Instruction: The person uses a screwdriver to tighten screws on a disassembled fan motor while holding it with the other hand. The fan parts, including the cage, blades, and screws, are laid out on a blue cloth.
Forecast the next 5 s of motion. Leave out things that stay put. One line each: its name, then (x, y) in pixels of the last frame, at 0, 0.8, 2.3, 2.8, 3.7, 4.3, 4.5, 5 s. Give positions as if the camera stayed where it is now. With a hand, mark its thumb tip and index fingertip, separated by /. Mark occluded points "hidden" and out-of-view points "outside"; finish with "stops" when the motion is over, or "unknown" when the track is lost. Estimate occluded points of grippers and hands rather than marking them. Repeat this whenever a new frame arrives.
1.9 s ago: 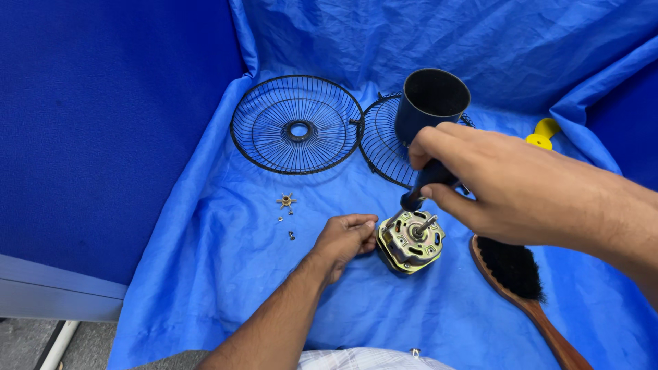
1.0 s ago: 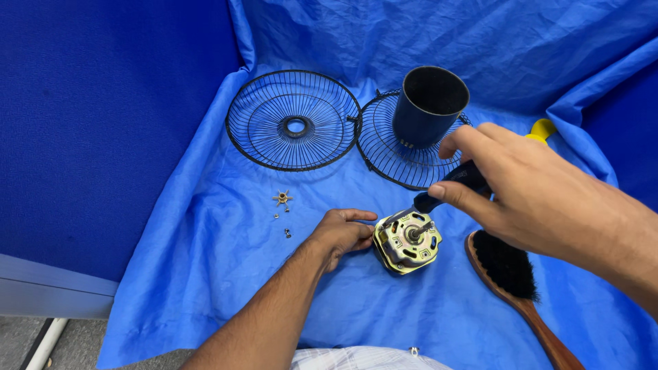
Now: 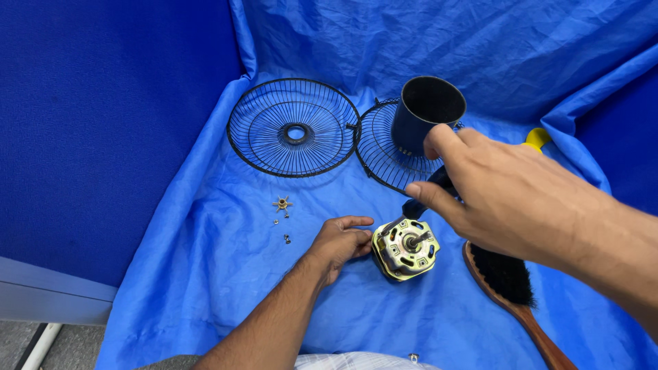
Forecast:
dark-handled screwdriver: (427, 195) (417, 188) (428, 191) (424, 200) (431, 200) (408, 201) (407, 202) (427, 193)
left hand: (369, 233)/(372, 222) (366, 231)/(373, 221) (360, 230)/(368, 220) (360, 230)/(367, 220) (362, 237)/(369, 224) (367, 240)/(376, 233) (368, 240)/(375, 234) (384, 261)/(380, 226)
right hand: (428, 198)/(444, 161) (425, 198)/(415, 158) (432, 199)/(438, 139) (424, 211)/(416, 154) (433, 182)/(455, 161) (400, 197)/(419, 173) (399, 194)/(422, 169) (445, 195)/(437, 162)

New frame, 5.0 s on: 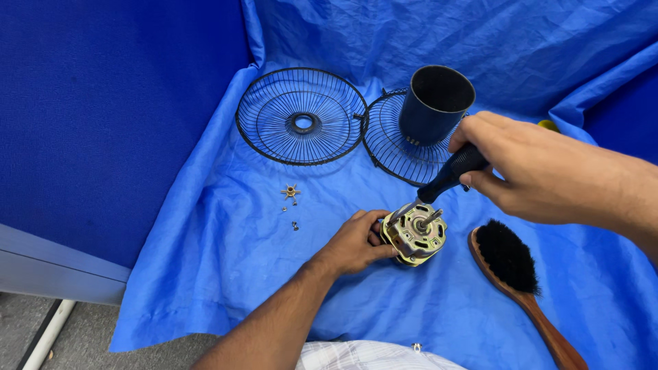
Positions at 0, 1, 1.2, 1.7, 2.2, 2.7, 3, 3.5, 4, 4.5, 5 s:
dark-handled screwdriver: (442, 182) (417, 184) (420, 188) (416, 182) (413, 185) (409, 190) (416, 183) (420, 182) (428, 176) stops
right hand: (461, 184)/(453, 151) (425, 197)/(409, 168) (414, 186)/(437, 160) (426, 192)/(455, 155) (422, 208)/(419, 167) (406, 191)/(405, 171) (411, 186)/(411, 152) (415, 165)/(437, 138) (428, 152)/(465, 138) (420, 158)/(437, 138) (431, 156)/(460, 144)

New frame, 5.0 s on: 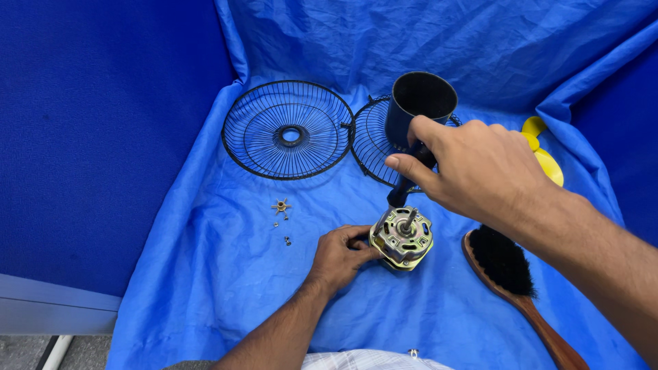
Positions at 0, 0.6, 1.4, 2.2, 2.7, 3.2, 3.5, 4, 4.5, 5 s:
dark-handled screwdriver: (405, 185) (401, 187) (397, 189) (396, 186) (391, 188) (388, 190) (390, 189) (395, 189) (393, 189) (398, 192)
right hand: (406, 167)/(435, 154) (395, 197)/(381, 162) (387, 173)/(394, 155) (382, 181)/(385, 155) (375, 202)/(371, 173) (380, 204)/(368, 182) (375, 202)/(355, 161) (392, 201)/(371, 161) (387, 199)/(373, 161) (394, 206)/(374, 162)

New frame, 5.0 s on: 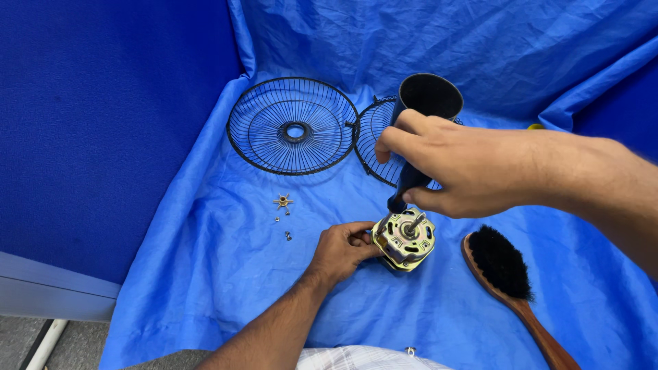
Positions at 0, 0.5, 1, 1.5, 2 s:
dark-handled screwdriver: (406, 186) (402, 191) (425, 182) (417, 186) (412, 186)
right hand: (402, 200)/(383, 156) (398, 186)/(415, 160) (431, 172)/(451, 146) (421, 173)/(457, 145) (410, 175)/(425, 142)

